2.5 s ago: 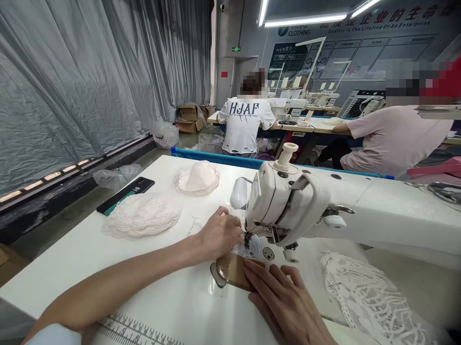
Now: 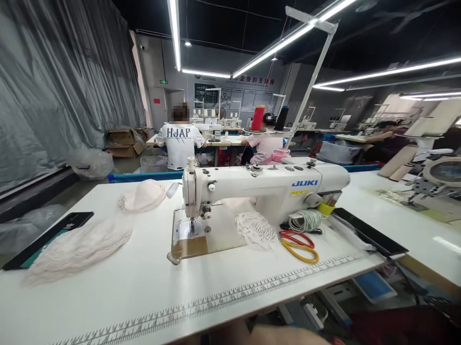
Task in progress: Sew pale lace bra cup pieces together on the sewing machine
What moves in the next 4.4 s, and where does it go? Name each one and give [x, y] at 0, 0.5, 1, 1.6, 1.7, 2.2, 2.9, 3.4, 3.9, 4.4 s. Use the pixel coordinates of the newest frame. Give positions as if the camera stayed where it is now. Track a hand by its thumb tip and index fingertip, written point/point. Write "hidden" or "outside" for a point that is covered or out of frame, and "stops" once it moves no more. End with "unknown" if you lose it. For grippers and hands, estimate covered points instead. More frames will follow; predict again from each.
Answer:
pale lace bra cup with mesh: [256, 231] [249, 249] [248, 307] outside outside outside outside outside outside outside

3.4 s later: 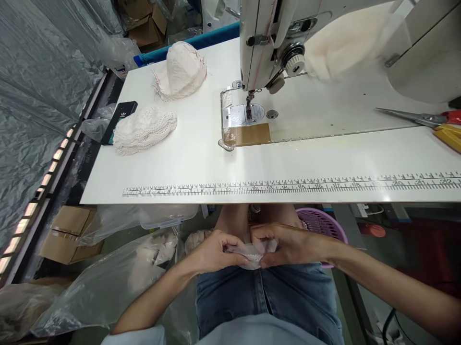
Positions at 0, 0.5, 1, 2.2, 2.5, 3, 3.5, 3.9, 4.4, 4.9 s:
left hand: [254, 262]/[253, 262] [251, 264]/[250, 266] [250, 261]/[244, 264] [250, 259]/[250, 261] [243, 258]/[241, 259] [244, 264]/[241, 258] [243, 266]/[244, 260] [243, 260]/[239, 261] [243, 261]/[245, 257] [243, 261]/[246, 259]
right hand: [262, 265]/[268, 258] [262, 269]/[272, 262] [261, 270]/[272, 265] [259, 266]/[265, 265] [259, 264]/[263, 266] [253, 263]/[256, 265] [262, 261]/[264, 263] [266, 267]/[267, 263] [261, 264]/[260, 263] [265, 264]/[264, 263]

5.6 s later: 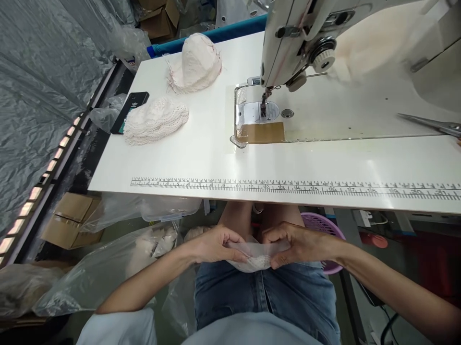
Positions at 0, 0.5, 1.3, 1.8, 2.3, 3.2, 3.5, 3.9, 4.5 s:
pale lace bra cup piece: [251, 256] [248, 257] [255, 256] [252, 259] [265, 205] [274, 165] [264, 162] [260, 164] [270, 163]
pale lace bra cup with mesh: [256, 261] [255, 262] [258, 262] [253, 264] [293, 226] [407, 117] stops
left hand: [251, 262]/[252, 257] [248, 269]/[255, 257] [250, 266]/[251, 262] [251, 262]/[248, 260] [296, 207]/[280, 193] [243, 174]/[247, 183] [257, 185]/[259, 190] [254, 187]/[261, 188] [257, 186]/[257, 189]
right hand: [271, 267]/[269, 264] [266, 266]/[269, 265] [272, 267]/[270, 268] [268, 260]/[279, 267] unknown

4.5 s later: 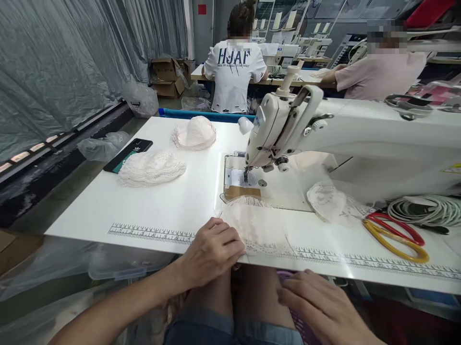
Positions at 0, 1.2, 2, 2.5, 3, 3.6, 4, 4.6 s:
pale lace bra cup piece: [254, 226] [259, 224] [260, 220] [262, 220] [264, 221] [270, 226] stops
left hand: [243, 248]/[243, 250] [243, 242]/[247, 248] [251, 242]/[254, 246] [251, 241]/[255, 244] [252, 240]/[257, 243] [260, 240]/[259, 242] [258, 242]/[258, 243] [254, 246]/[260, 238]
right hand: [296, 294]/[279, 291] [330, 314]/[311, 292] [279, 254]/[261, 249] [274, 252]/[260, 251] [280, 255]/[263, 252] [303, 289]/[292, 293] [309, 258]/[309, 269] [266, 194]/[266, 202]

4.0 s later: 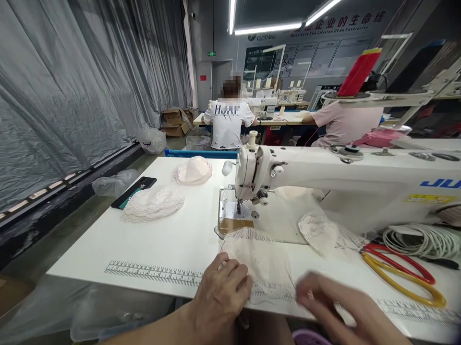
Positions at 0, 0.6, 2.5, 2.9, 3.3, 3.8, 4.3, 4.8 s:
pale lace bra cup piece: [258, 261] [256, 260] [234, 204] [234, 204] [239, 205] [238, 205] [237, 202] [227, 198]
left hand: [246, 278]/[249, 279] [245, 284]/[250, 274] [238, 225]/[243, 215] [237, 218]/[240, 214] [230, 212]/[232, 220] [229, 212]/[232, 220] [226, 206]/[232, 210] [213, 202]/[215, 212]
right hand: [294, 294]/[298, 308] [253, 225]/[254, 234] unknown

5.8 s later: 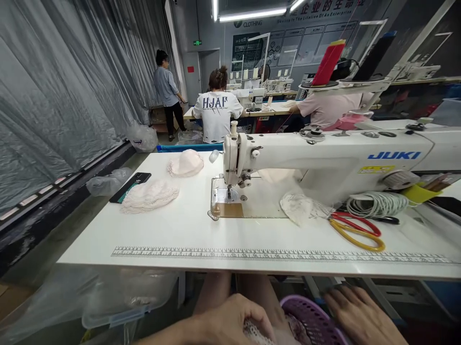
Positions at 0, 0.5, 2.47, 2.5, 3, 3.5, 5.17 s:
pale lace bra cup piece: [258, 333] [266, 343] [241, 302] [240, 300] [235, 326] [227, 318] outside
pale lace bra cup with mesh: [303, 208] [303, 208] [283, 298] [282, 307] outside outside outside
left hand: outside outside/[256, 337] [239, 286]/[239, 298] [239, 285]/[240, 296] [240, 309]/[250, 313] [232, 304]/[235, 312] outside
right hand: [313, 317]/[310, 314] outside [297, 291]/[293, 298] [291, 303]/[289, 312] [244, 307]/[243, 313] [229, 300]/[232, 303] outside

